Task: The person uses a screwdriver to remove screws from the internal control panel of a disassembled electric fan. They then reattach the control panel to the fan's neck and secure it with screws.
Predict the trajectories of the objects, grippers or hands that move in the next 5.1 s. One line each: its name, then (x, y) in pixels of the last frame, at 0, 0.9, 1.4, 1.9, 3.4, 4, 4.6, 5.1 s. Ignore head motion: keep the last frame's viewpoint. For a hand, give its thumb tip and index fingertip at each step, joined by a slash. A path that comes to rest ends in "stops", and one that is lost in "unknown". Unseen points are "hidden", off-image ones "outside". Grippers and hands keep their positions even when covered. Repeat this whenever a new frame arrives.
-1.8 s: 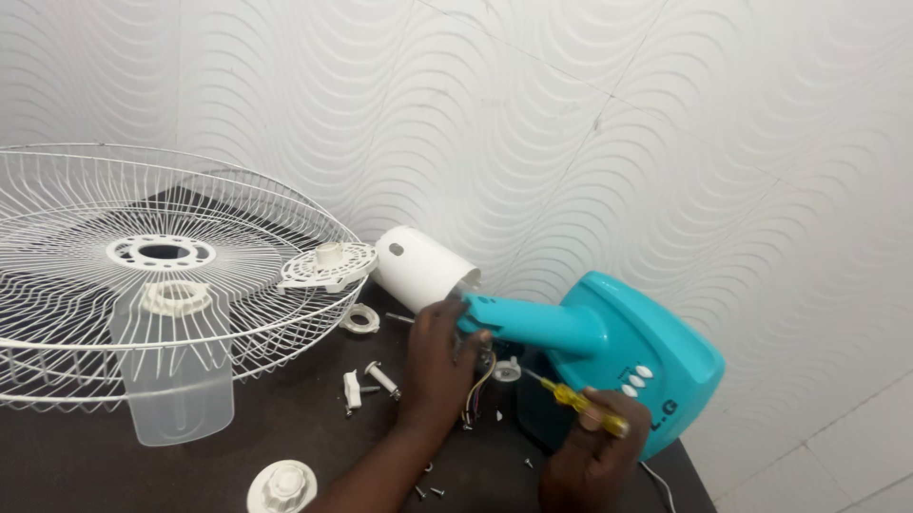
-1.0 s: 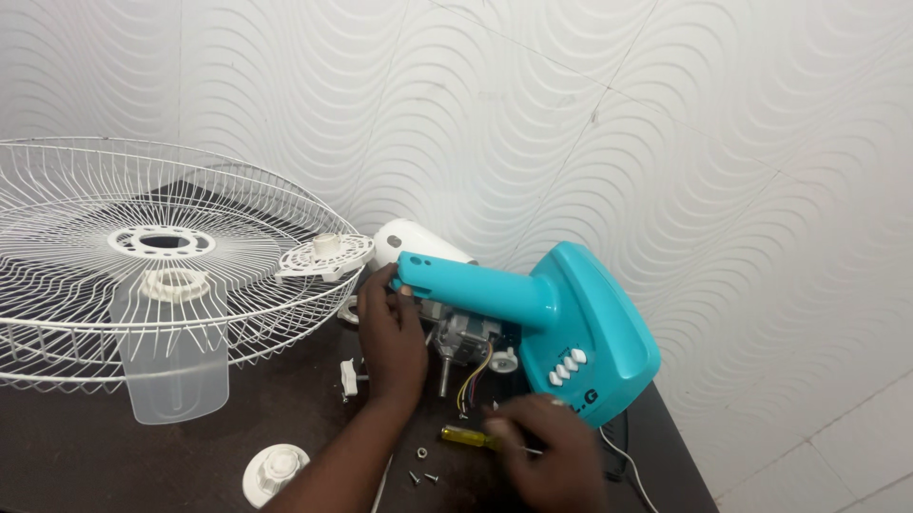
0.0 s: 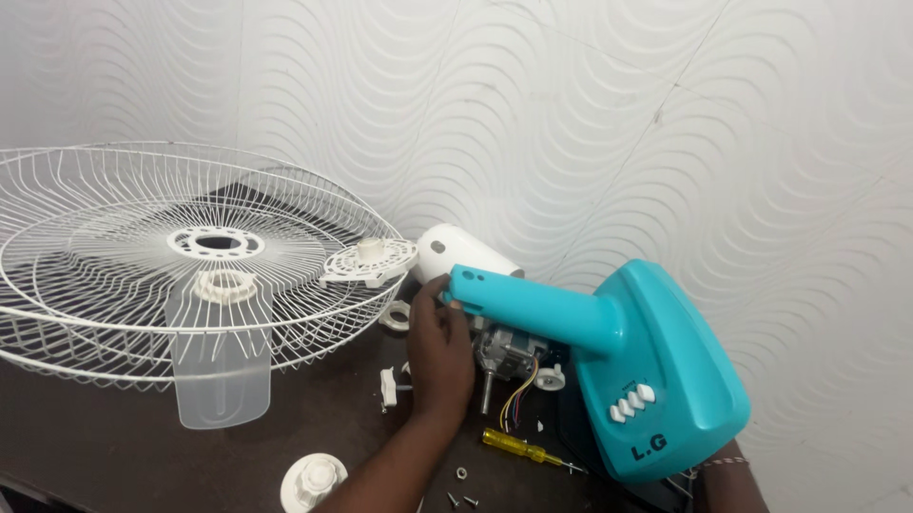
teal fan base with neck: (645, 356) (652, 367) (654, 367) (656, 368) (674, 387) (674, 399) (662, 387) (665, 384)
left hand: (457, 302)/(447, 279) (459, 307)/(454, 287) (456, 309)/(454, 289) (461, 310)/(456, 292) (490, 326)/(484, 308) (495, 337)/(489, 309) (491, 323)/(486, 310) (502, 331)/(500, 310)
right hand: (634, 320)/(621, 305) (646, 334)/(634, 319) (648, 335)/(636, 319) (649, 337)/(638, 321) (658, 352)/(650, 334) (660, 355)/(653, 337) (664, 366)/(657, 347) (665, 367)/(658, 349)

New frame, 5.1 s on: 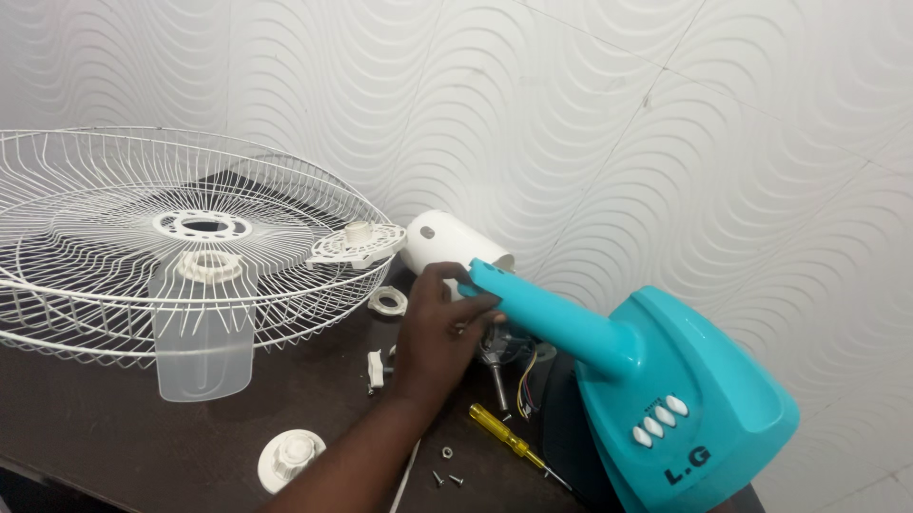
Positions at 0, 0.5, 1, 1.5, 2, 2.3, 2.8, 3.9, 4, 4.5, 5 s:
teal fan base with neck: (659, 375) (645, 375) (654, 371) (654, 372) (645, 370) (653, 375) (662, 380) (675, 378) (672, 373) (673, 377) (683, 380)
yellow screwdriver: (514, 442) (514, 442) (514, 442) (514, 442) (514, 442) (514, 442) (514, 442) (514, 442) (514, 442) (502, 432) (514, 399)
left hand: (498, 321)/(495, 300) (492, 309)/(483, 294) (499, 322)/(485, 309) (499, 314)/(486, 302) (493, 316)/(478, 302) (500, 321)/(451, 271) (509, 330)/(467, 271) (545, 345)/(504, 281) (538, 345)/(496, 281) (536, 349)/(496, 282) (545, 354)/(503, 285)
right hand: (660, 359)/(653, 342) (663, 367)/(655, 349) (667, 371)/(659, 353) (679, 375)/(670, 358) (678, 379)/(669, 362) (671, 380)/(663, 363) (682, 381)/(672, 364) (829, 482)/(808, 458) (662, 465)/(646, 449) (513, 452)/(518, 420) (517, 434)/(522, 401)

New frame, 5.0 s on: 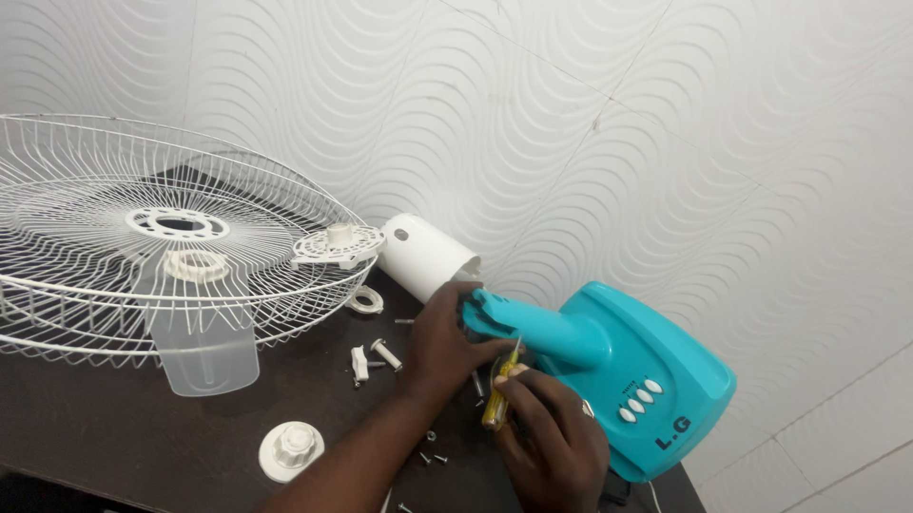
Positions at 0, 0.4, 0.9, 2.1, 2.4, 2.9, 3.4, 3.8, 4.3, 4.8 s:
teal fan base with neck: (628, 363) (627, 362) (626, 361) (627, 352) (627, 355) (625, 351) (617, 350) (614, 331) (624, 335) (633, 344)
yellow screwdriver: (504, 382) (489, 371) (484, 362) (546, 343) (541, 338) (557, 344) (534, 364) (578, 344) (579, 355) (572, 351)
left hand: (516, 346)/(478, 285) (519, 349)/(478, 292) (503, 337)/(478, 285) (520, 344)/(476, 287) (519, 346)/(478, 291) (524, 348)/(482, 290) (521, 355)/(489, 294) (535, 359)/(491, 296) stops
right hand: (498, 414)/(507, 384) (485, 395)/(490, 366) (480, 387)/(485, 348) (542, 353)/(558, 334) (534, 344)/(543, 328) (551, 346)/(563, 335) (525, 374)/(537, 347) (578, 346)/(593, 330) (570, 354)/(594, 339) (562, 346)/(582, 332)

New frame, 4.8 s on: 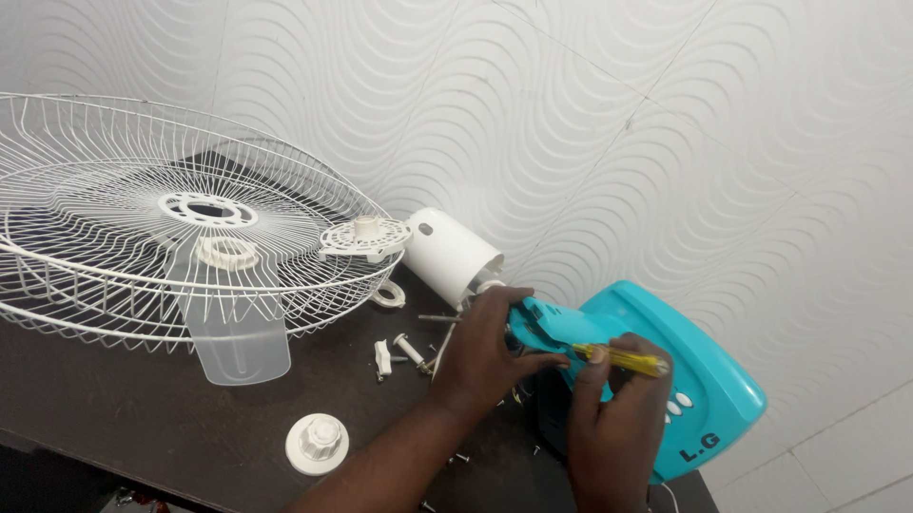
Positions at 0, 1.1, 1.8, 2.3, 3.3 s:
teal fan base with neck: (671, 353) (643, 345) (626, 325) (631, 329) (656, 352)
yellow screwdriver: (611, 358) (645, 376) (623, 372) (607, 373) (627, 379)
left hand: (564, 365)/(527, 292) (563, 355)/(513, 295) (568, 359)/(511, 314) (570, 366)/(513, 313) (565, 365)/(533, 297)
right hand: (598, 352)/(618, 339) (649, 368)/(649, 360) (607, 375)/(636, 355) (592, 376)/(619, 353) (621, 375)/(628, 367)

